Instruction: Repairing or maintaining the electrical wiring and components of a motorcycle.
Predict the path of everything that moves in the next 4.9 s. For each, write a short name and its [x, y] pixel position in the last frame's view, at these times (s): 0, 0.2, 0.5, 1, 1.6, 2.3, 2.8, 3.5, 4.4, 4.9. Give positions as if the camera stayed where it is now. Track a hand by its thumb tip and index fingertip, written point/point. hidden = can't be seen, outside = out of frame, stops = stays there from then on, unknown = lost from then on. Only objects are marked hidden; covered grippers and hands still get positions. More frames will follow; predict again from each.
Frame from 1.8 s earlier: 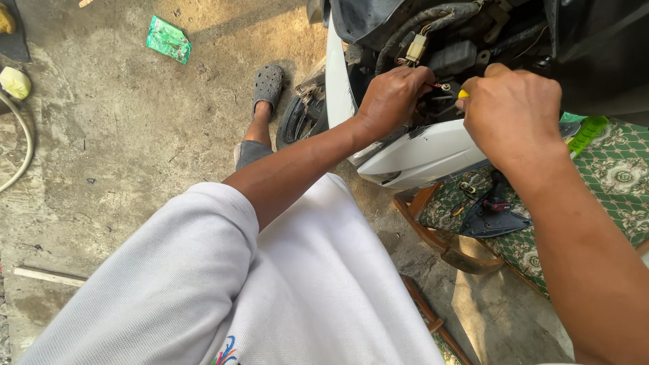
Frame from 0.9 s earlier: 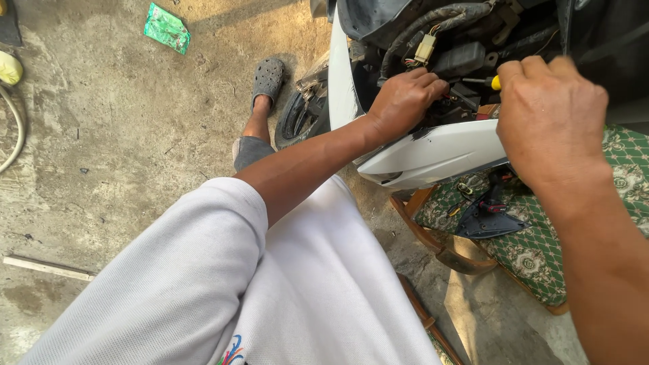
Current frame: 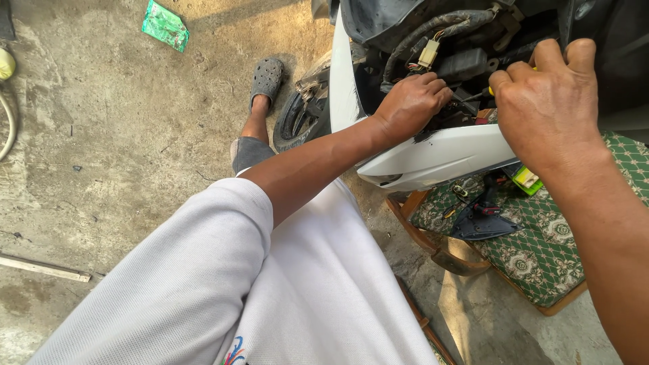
right hand: [518, 85]/[512, 88] [517, 86]/[513, 91] [516, 87]/[510, 89] [516, 85]/[509, 91] [513, 87]/[508, 92] [510, 86]/[504, 90] [509, 87]/[502, 85] [506, 85]/[495, 79] [502, 87]/[497, 86] [507, 86]/[499, 83]

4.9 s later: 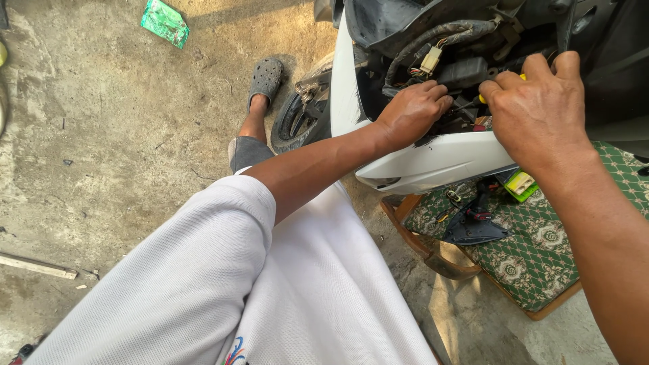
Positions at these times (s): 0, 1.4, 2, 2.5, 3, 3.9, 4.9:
yellow-handled screwdriver: [482, 98] [477, 117] [480, 113] [479, 113] [479, 115] [489, 114] [484, 113]
right hand: [505, 94]/[498, 91] [494, 114]/[505, 97] [481, 109]/[503, 114] [476, 113]/[501, 115] [479, 121]/[510, 101] [492, 121]/[512, 100] [480, 111]/[509, 117]

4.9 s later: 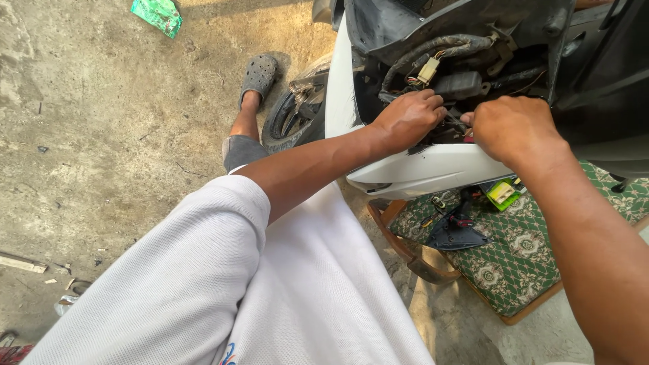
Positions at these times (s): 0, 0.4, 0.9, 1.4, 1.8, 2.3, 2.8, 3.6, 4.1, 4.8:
right hand: [463, 124]/[490, 130] [463, 124]/[492, 129] [457, 134]/[493, 115] [489, 126]/[493, 115] [488, 125]/[490, 128] [474, 131]/[483, 122] [466, 130]/[480, 128] [483, 134]/[482, 120] [467, 129]/[475, 121] [474, 137]/[482, 119]

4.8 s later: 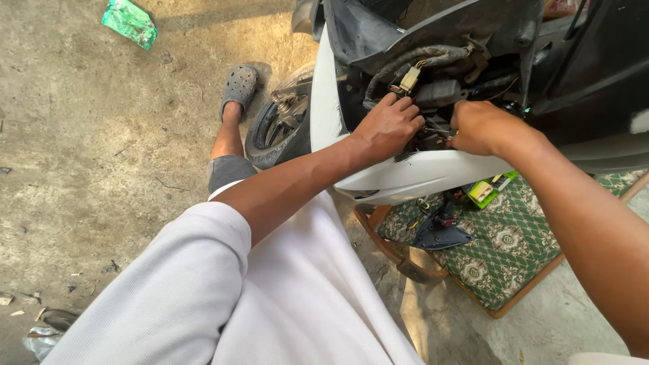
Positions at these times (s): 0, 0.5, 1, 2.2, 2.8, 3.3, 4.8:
left hand: [411, 131]/[414, 126] [407, 131]/[414, 125] [413, 133]/[418, 120] [401, 127]/[405, 118] [407, 130]/[408, 127] [439, 132]/[438, 133] [402, 114]/[416, 61]
right hand: [452, 143]/[459, 126] [461, 138]/[466, 124] [453, 134]/[453, 127] [449, 142]/[461, 134] [445, 132]/[450, 134] [453, 117]/[472, 106] [468, 134]/[468, 131]

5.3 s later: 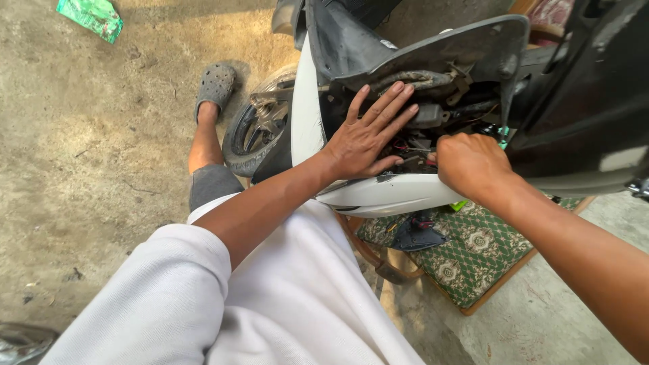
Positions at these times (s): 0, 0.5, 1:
left hand: [401, 163]/[415, 106] [384, 157]/[403, 116] [389, 154]/[409, 109]

